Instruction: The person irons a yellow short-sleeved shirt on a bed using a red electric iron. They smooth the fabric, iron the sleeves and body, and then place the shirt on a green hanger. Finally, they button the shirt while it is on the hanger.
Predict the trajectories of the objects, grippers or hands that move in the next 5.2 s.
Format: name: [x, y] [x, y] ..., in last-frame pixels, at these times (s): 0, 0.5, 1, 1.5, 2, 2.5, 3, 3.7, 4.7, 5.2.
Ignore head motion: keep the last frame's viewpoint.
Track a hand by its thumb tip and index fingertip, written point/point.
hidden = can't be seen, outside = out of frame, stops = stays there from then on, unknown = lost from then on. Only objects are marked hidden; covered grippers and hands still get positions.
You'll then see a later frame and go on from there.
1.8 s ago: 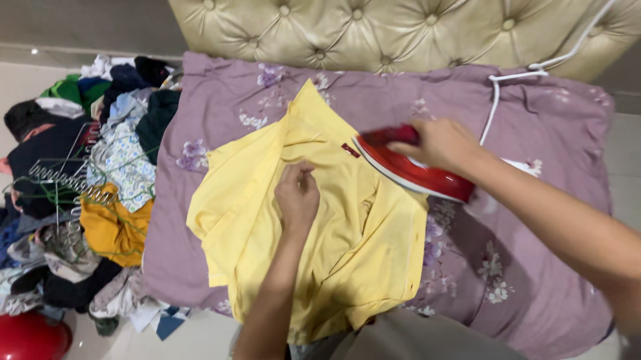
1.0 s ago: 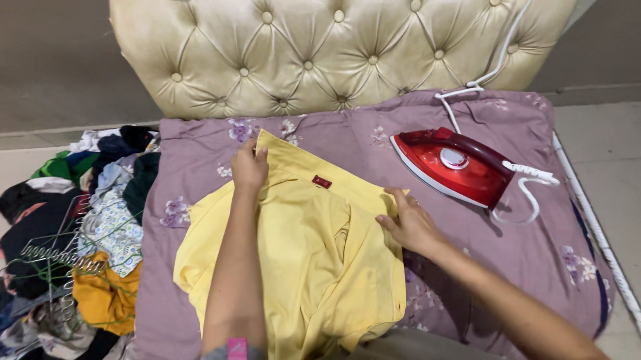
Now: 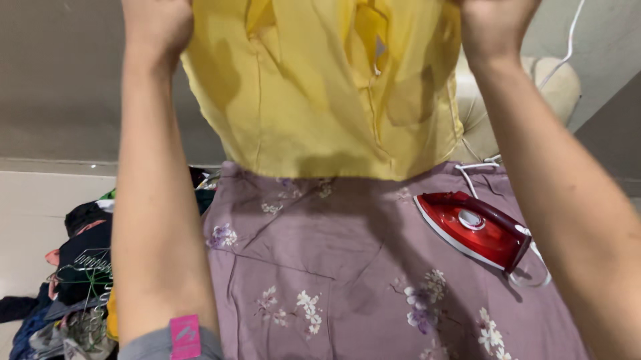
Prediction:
yellow short-sleeved shirt: [320, 85] [320, 195] [318, 205] [316, 207] [314, 209] [313, 210] [311, 208] [311, 208] [306, 205] [305, 202]
red electric iron: [473, 228] [473, 228] [473, 228] [473, 228] [473, 228] [473, 228] [459, 238] [396, 263] [331, 281] [293, 284]
left hand: [203, 36]/[198, 22] [243, 248]/[248, 243] [253, 264]/[252, 262] [251, 270]/[249, 270] [249, 284]/[238, 276] [351, 295]/[343, 266] [351, 295]/[343, 267] [271, 279]/[243, 270] [248, 273]/[240, 274] [241, 275]/[238, 272]
right hand: [467, 1]/outside [389, 250]/[386, 245] [384, 259]/[383, 254] [383, 262]/[382, 255] [384, 264]/[383, 258] [387, 263]/[387, 257] [447, 221]/[462, 211] [389, 265]/[397, 243] [322, 282]/[347, 268] [284, 285]/[307, 268]

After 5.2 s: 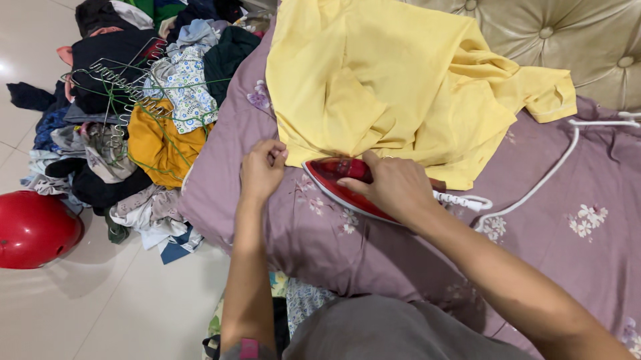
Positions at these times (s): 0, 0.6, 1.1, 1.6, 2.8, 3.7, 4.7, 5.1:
yellow short-sleeved shirt: [386, 85] [386, 91] [386, 91] [386, 91] [403, 85] [488, 101] [360, 154] [357, 162]
red electric iron: [369, 190] [347, 183] [438, 208] [497, 217] [605, 216] stops
left hand: [284, 153]/[281, 148] [250, 153]/[245, 143] [314, 186]/[313, 179] [350, 191]/[337, 180] [407, 153]/[384, 127] [419, 68]/[388, 46] [449, 86]/[457, 84] [441, 122]/[452, 99]
right hand: [344, 184]/[374, 171] [317, 177]/[344, 161] [414, 205]/[439, 190] [481, 207]/[502, 192] [455, 160]/[465, 136] outside [513, 209]/[506, 202] [502, 221]/[498, 211]

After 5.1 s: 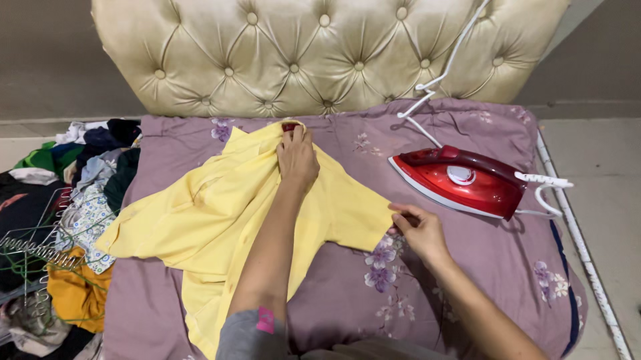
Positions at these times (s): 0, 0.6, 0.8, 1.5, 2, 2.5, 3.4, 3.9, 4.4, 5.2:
yellow short-sleeved shirt: [255, 220] [257, 218] [261, 217] [260, 218] [257, 222] [243, 207] [256, 209] [248, 207] stops
red electric iron: [460, 181] [460, 181] [460, 181] [456, 171] [402, 191] [372, 190] [354, 178] [371, 199] [351, 185] [388, 235]
left hand: [310, 156]/[309, 134] [327, 167]/[331, 154] [337, 160]/[335, 147] [388, 263]/[386, 219] [357, 248]/[361, 236] [316, 205]/[319, 194] [310, 157]/[305, 153] [295, 192]/[284, 178] [290, 192]/[285, 188] [287, 189]/[282, 187]
right hand: [395, 217]/[390, 209] [397, 220]/[397, 211] [401, 221]/[402, 214] [444, 164]/[460, 144] [384, 174]/[404, 165] [354, 170]/[376, 165] [337, 156]/[356, 152] [351, 177]/[372, 172] [334, 163]/[357, 157] [374, 222]/[398, 213]

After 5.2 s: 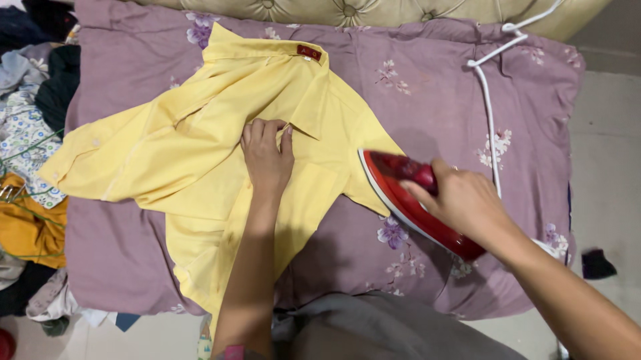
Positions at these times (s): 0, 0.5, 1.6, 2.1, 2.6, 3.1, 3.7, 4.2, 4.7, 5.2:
yellow short-sleeved shirt: [235, 150] [233, 152] [252, 155] [252, 153] [246, 141] [259, 148] [273, 145] [259, 141] [296, 10] outside
red electric iron: [419, 202] [366, 113] [394, 200] [393, 158] [404, 168] [372, 111] [501, 154] [522, 150] stops
left hand: [290, 128]/[284, 126] [287, 122]/[281, 123] [274, 147]/[262, 151] [269, 149]/[260, 148] [269, 150]/[260, 141] [276, 152]/[269, 141] [335, 76]/[338, 31] [322, 86]/[318, 56] outside [193, 61]/[184, 71]
right hand: [406, 186]/[434, 177] [344, 77]/[372, 77] [376, 176]/[403, 167] [379, 132]/[405, 124] [386, 145]/[411, 134] [353, 78]/[381, 72] [489, 125]/[519, 123] [414, 162]/[423, 143] outside [434, 110]/[432, 106]

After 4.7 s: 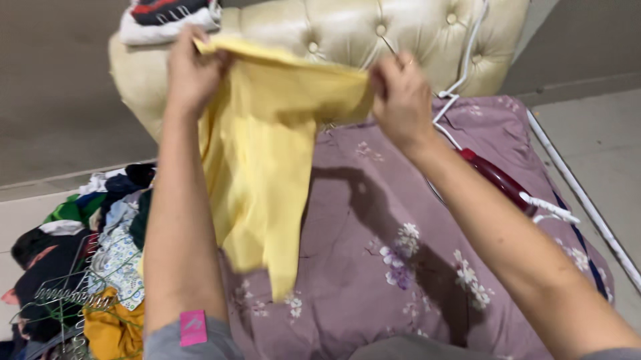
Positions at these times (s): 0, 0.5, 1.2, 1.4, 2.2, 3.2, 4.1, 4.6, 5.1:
yellow short-sleeved shirt: [265, 145] [262, 142] [276, 191] [272, 189] [262, 191] [267, 191] [267, 191] [269, 194] [259, 205]
red electric iron: [486, 185] [486, 185] [467, 191] [435, 193] [312, 248] [306, 252] [309, 253] [418, 196] [452, 117]
left hand: [229, 50]/[209, 39] [223, 181]/[219, 187] [256, 247]/[222, 236] [254, 237]/[217, 233] [232, 262]/[204, 236] [239, 258]/[236, 249] [235, 260]/[232, 251] [228, 259]/[226, 251] [225, 265]/[222, 262]
right hand: [379, 79]/[379, 75] [373, 174]/[369, 172] [458, 169]/[475, 160] [421, 178]/[441, 168] [297, 261]/[313, 237] [291, 269]/[306, 242] [293, 273]/[305, 246] [393, 199]/[407, 178] [335, 216]/[338, 192]

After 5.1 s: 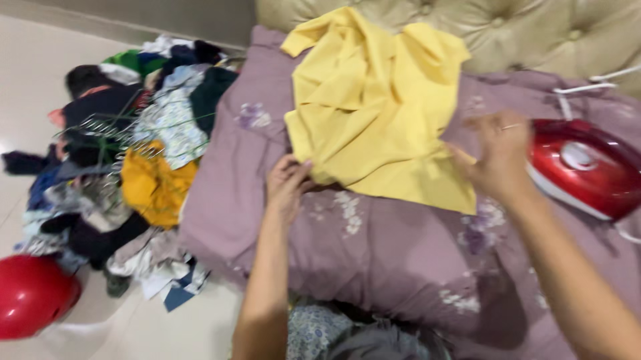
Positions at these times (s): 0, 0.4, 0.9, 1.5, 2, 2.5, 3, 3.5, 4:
yellow short-sleeved shirt: [376, 110] [360, 132] [367, 106] [364, 86] [371, 79] [371, 79] [371, 79] [363, 92] [376, 91]
green wire hanger: hidden hidden [156, 163] [180, 153] [96, 69] [269, 278] [336, 304] [428, 225] [460, 226]
left hand: [307, 163]/[304, 159] [290, 179]/[287, 173] [211, 166]/[204, 152] [229, 154]/[232, 148] [133, 136]/[138, 121] [217, 194]/[231, 194] [306, 203]/[313, 205] [274, 106]/[268, 80] [262, 23]/[260, 12]
right hand: [450, 150]/[468, 125] [291, 198]/[298, 178] [302, 116]/[318, 101] [320, 116]/[336, 102] [294, 122]/[297, 95] [255, 197]/[233, 149] [342, 216]/[358, 203] [453, 161]/[457, 173] [495, 136]/[496, 142]

